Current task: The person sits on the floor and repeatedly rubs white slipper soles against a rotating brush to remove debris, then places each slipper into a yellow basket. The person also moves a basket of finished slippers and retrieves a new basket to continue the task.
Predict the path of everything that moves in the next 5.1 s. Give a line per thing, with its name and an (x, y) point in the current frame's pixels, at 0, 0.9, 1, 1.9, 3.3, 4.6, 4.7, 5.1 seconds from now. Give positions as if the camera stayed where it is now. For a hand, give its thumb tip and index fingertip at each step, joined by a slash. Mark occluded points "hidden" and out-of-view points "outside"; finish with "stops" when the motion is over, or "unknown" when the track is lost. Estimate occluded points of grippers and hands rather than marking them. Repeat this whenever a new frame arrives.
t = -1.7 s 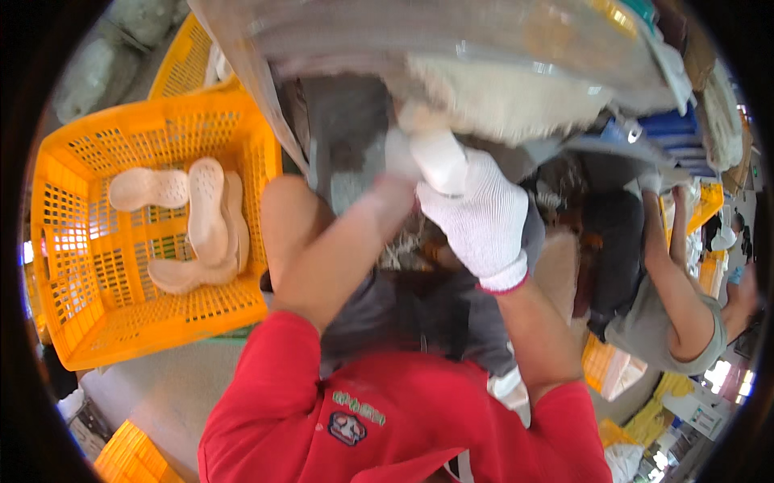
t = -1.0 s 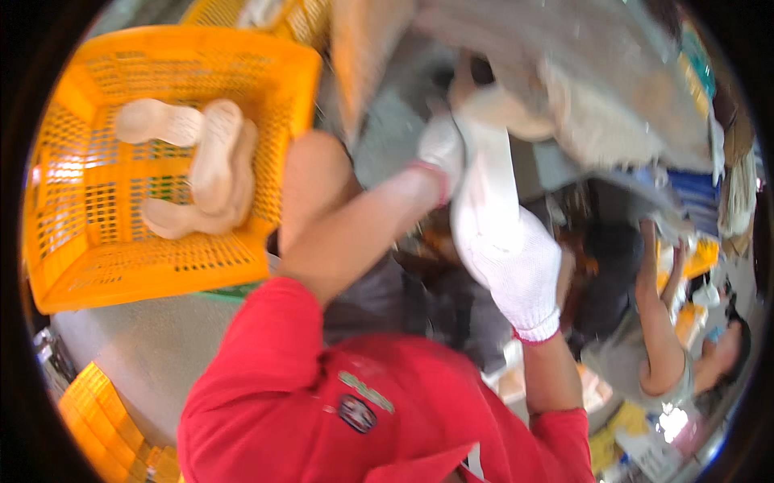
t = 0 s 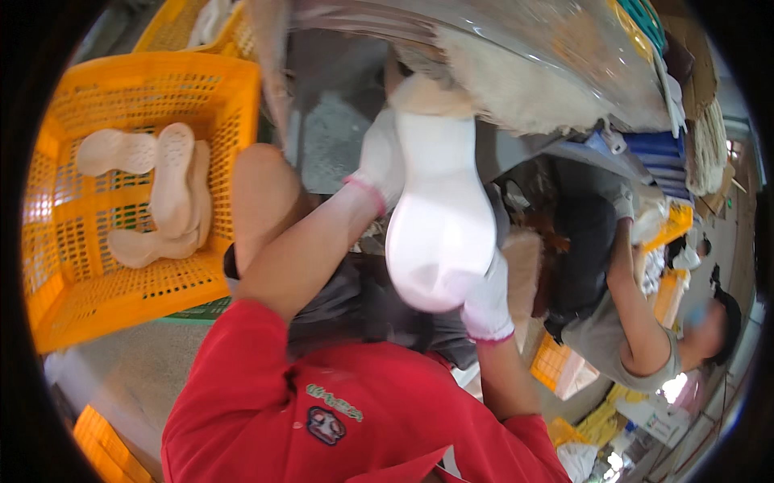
white slipper sole: (438, 205) (444, 177) (432, 159) (442, 237) hidden hidden hidden hidden
white slipper sole: (172, 180) (172, 180) (172, 180) (172, 180) (169, 172) (514, 222) (522, 195) (445, 138)
left hand: (428, 140)/(426, 124) (404, 99)/(439, 91) (420, 102)/(455, 101) (404, 187)/(415, 196) (161, 140)/(146, 143) (498, 159)/(502, 161) (505, 144)/(501, 140) (418, 124)/(392, 107)
right hand: (444, 284)/(454, 241) (450, 202)/(456, 176) (448, 200)/(445, 183) (454, 303)/(457, 268) (510, 275)/(514, 263) (532, 277)/(563, 246) (548, 247)/(573, 213) (519, 144)/(516, 133)

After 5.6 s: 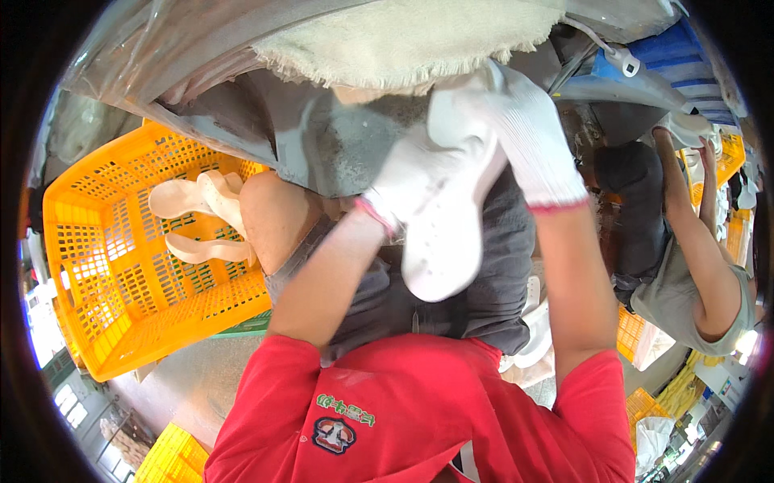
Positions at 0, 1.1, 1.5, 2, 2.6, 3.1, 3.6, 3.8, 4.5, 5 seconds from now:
white slipper sole: (453, 193) (444, 182) (409, 176) (379, 118) (386, 113) (416, 219) (397, 178) (391, 139) (407, 176) (431, 198)
left hand: (477, 142)/(474, 135) (451, 137)/(441, 120) (384, 100)/(446, 103) (396, 81)/(420, 75) (393, 112)/(399, 100) (394, 83)/(436, 105) (369, 81)/(413, 79) (384, 80)/(403, 74) (409, 107)/(431, 107) (369, 108)/(404, 96)
right hand: (477, 106)/(483, 90) (478, 84)/(481, 71) (451, 226)/(433, 190) (400, 137)/(385, 113) (391, 126)/(396, 117) (400, 237)/(400, 172) (400, 248)/(423, 205) (390, 173)/(408, 139) (408, 230)/(413, 187) (458, 239)/(460, 216)

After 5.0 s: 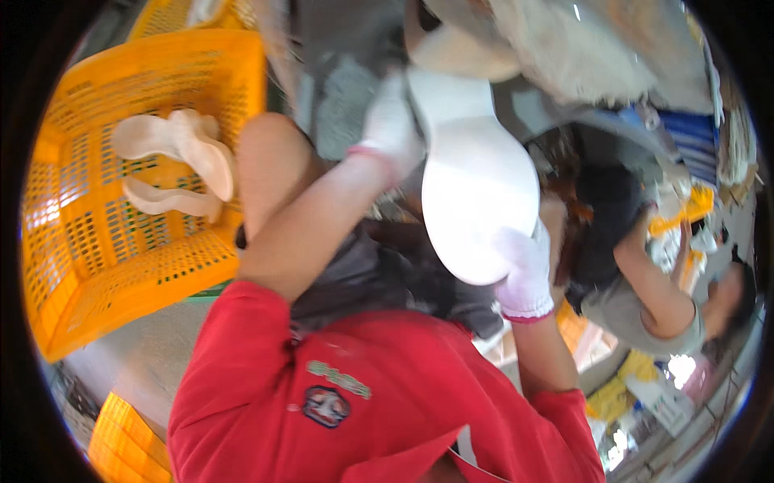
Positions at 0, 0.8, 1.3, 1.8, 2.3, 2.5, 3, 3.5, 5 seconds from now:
white slipper sole: (203, 153) (192, 142) (341, 147) (531, 118) (418, 113) (427, 136) (537, 134) (440, 78) (425, 78)
left hand: (408, 72)/(444, 71) (190, 124)/(180, 150) (329, 165)/(321, 135) (490, 62)/(502, 68) (420, 109)/(377, 77) (458, 129)/(448, 110) (496, 97)/(494, 88) (401, 77)/(364, 63) (429, 91)/(415, 72)
right hand: (481, 219)/(481, 198) (541, 261)/(544, 250) (463, 222)/(471, 172) (546, 175)/(565, 143) (499, 84)/(501, 80) (506, 76)/(505, 70) (534, 177)/(594, 147) (507, 79)/(512, 78) (425, 96)/(431, 78)

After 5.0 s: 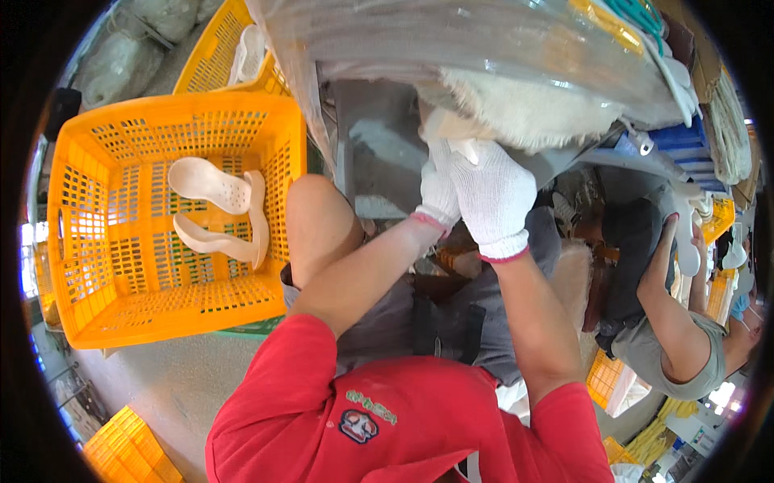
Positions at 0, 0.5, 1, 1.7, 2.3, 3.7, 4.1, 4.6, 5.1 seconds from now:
white slipper sole: (457, 147) (461, 212) (455, 163) (468, 175) (510, 207) hidden hidden hidden hidden
white slipper sole: (215, 242) (215, 242) (215, 242) (215, 242) (215, 242) (541, 211) (472, 146) (428, 200) (537, 159)
left hand: (462, 158)/(448, 141) (443, 102)/(469, 120) (454, 111)/(450, 114) (430, 116)/(456, 122) (393, 161)/(386, 169) (520, 157)/(522, 151) (442, 125)/(438, 120) (459, 205)/(448, 176) (531, 139)/(516, 139)
right hand: (458, 167)/(462, 151) (447, 216)/(450, 180) (446, 205)/(458, 179) (461, 239)/(473, 216) (534, 260)/(538, 244) (548, 264)/(574, 240) (529, 176)/(532, 169) (516, 142)/(517, 139) (555, 183)/(597, 162)

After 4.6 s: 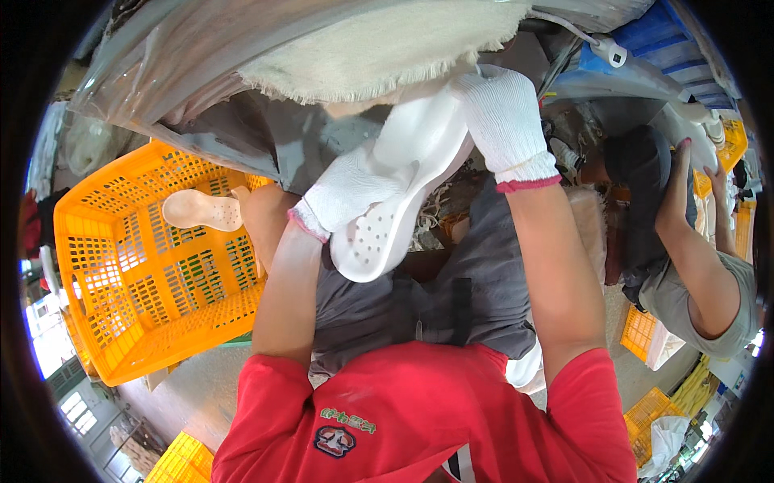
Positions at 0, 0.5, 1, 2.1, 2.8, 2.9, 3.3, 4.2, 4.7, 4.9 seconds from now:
white slipper sole: (405, 175) (509, 106) (486, 160) (440, 170) (431, 180) (429, 149) (424, 142) (420, 140) (420, 116) (456, 182)
left hand: (410, 178)/(400, 148) (485, 85)/(474, 89) (474, 117)/(469, 112) (383, 106)/(411, 112) (371, 95)/(423, 98) (378, 86)/(416, 84) (391, 99)/(410, 89) (371, 90)/(393, 81) (390, 105)/(398, 95) (378, 108)/(404, 95)
right hand: (461, 92)/(463, 89) (508, 128)/(563, 91) (462, 152)/(475, 97) (390, 174)/(389, 142) (394, 243)/(405, 187) (394, 201)/(410, 158) (401, 181)/(414, 145) (389, 181)/(413, 141) (363, 153)/(385, 121) (368, 180)/(381, 137)

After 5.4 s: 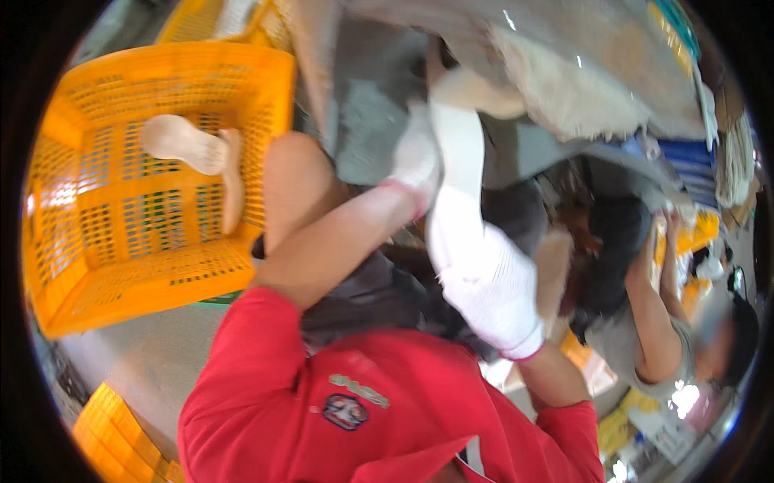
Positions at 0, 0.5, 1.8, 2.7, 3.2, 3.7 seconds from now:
white slipper sole: (458, 187) (475, 209) hidden hidden hidden hidden
white slipper sole: (185, 144) (185, 144) (258, 204) (484, 119) (421, 169) (516, 115)
left hand: (414, 92)/(452, 100) (439, 107)/(465, 117) (238, 261)/(266, 223) (481, 102)/(471, 96) (463, 170)/(453, 148) (503, 117)/(502, 110)
right hand: (452, 242)/(457, 212) (493, 262)/(504, 224) (340, 297)/(327, 242) (552, 162)/(557, 134) (522, 119)/(520, 107) (557, 158)/(586, 143)

